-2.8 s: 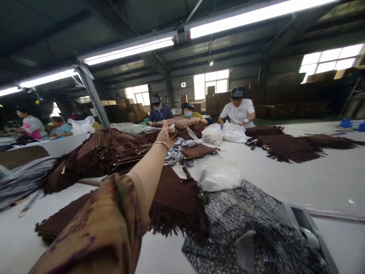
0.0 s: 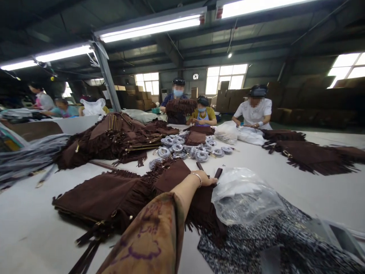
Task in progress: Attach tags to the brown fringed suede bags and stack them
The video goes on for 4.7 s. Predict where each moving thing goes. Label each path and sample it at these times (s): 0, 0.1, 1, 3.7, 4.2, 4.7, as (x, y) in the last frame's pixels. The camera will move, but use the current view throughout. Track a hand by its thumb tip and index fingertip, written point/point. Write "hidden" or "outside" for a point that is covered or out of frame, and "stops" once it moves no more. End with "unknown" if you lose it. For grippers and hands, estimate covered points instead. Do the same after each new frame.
brown fringed suede bag: (185, 190) (185, 189) (131, 254) outside stops
brown fringed suede bag: hidden hidden (206, 183) (206, 183) (208, 191) (188, 182)
left hand: (218, 181)/(206, 178) (218, 185)/(206, 179) outside (230, 197)/(224, 181) (209, 181)/(205, 176) (195, 176)/(193, 172)

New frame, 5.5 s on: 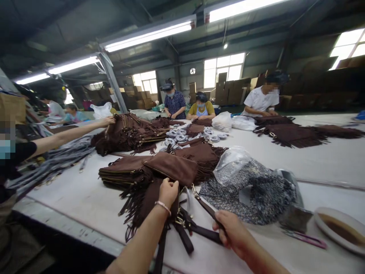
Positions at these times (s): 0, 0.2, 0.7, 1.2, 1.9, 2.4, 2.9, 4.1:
brown fringed suede bag: (172, 168) (173, 168) (172, 166) (171, 167) (169, 169) (170, 175) hidden (168, 176)
clear plastic strap sleeve: hidden hidden hidden hidden (240, 209) (213, 258) (203, 255) (217, 272)
left hand: (183, 182)/(178, 180) (194, 202)/(196, 208) (199, 211)/(201, 211) (200, 211)/(202, 212) (199, 215)/(200, 213) (202, 229)/(200, 231) unknown
right hand: (214, 211)/(215, 219) (211, 219)/(211, 230) (298, 226)/(304, 240) (322, 215)/(323, 217) (235, 226)/(238, 236) (205, 210)/(208, 214) (200, 219)/(196, 214) (210, 236)/(215, 244)

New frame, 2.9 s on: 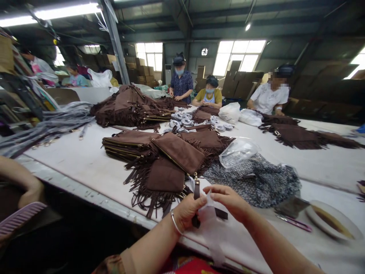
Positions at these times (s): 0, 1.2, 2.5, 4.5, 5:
brown fringed suede bag: hidden (180, 153) (181, 153) (183, 160) (181, 159)
clear plastic strap sleeve: (211, 225) (221, 239) (220, 237) (208, 198) (210, 205)
right hand: (211, 196)/(205, 191) (217, 211)/(220, 218) (217, 212)/(218, 220) unknown

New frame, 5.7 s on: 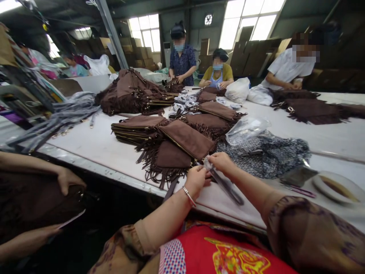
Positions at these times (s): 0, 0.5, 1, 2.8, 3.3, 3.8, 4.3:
clear plastic strap sleeve: (224, 181) (222, 185) (211, 187) (208, 184) (207, 186) (208, 185) (205, 174)
left hand: (211, 167)/(211, 168) (217, 168)/(218, 171) (213, 170)/(214, 175) (213, 174)/(211, 178) (214, 175)/(210, 178) (213, 174)/(211, 179) (209, 179)/(212, 185)
right hand: (208, 157)/(208, 164) (206, 155)/(206, 159) (210, 157)/(211, 161) (316, 153)/(312, 148) unknown

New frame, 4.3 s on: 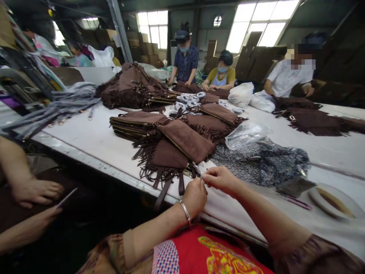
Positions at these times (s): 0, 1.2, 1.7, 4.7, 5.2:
brown fringed suede bag: (221, 114) (221, 114) (221, 114) hidden (222, 88)
clear plastic strap sleeve: (201, 177) (199, 192) (195, 196) hidden hidden

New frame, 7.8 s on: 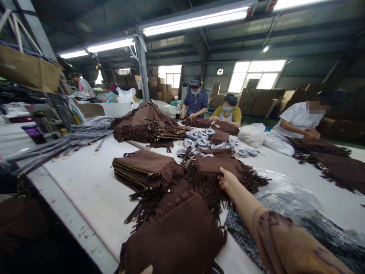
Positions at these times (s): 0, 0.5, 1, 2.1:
brown fringed suede bag: hidden (198, 240) outside hidden
brown fringed suede bag: (220, 167) (235, 143) (250, 228) outside
right hand: (221, 167)/(218, 169) (248, 138)/(244, 132) (264, 185)/(250, 168) unknown

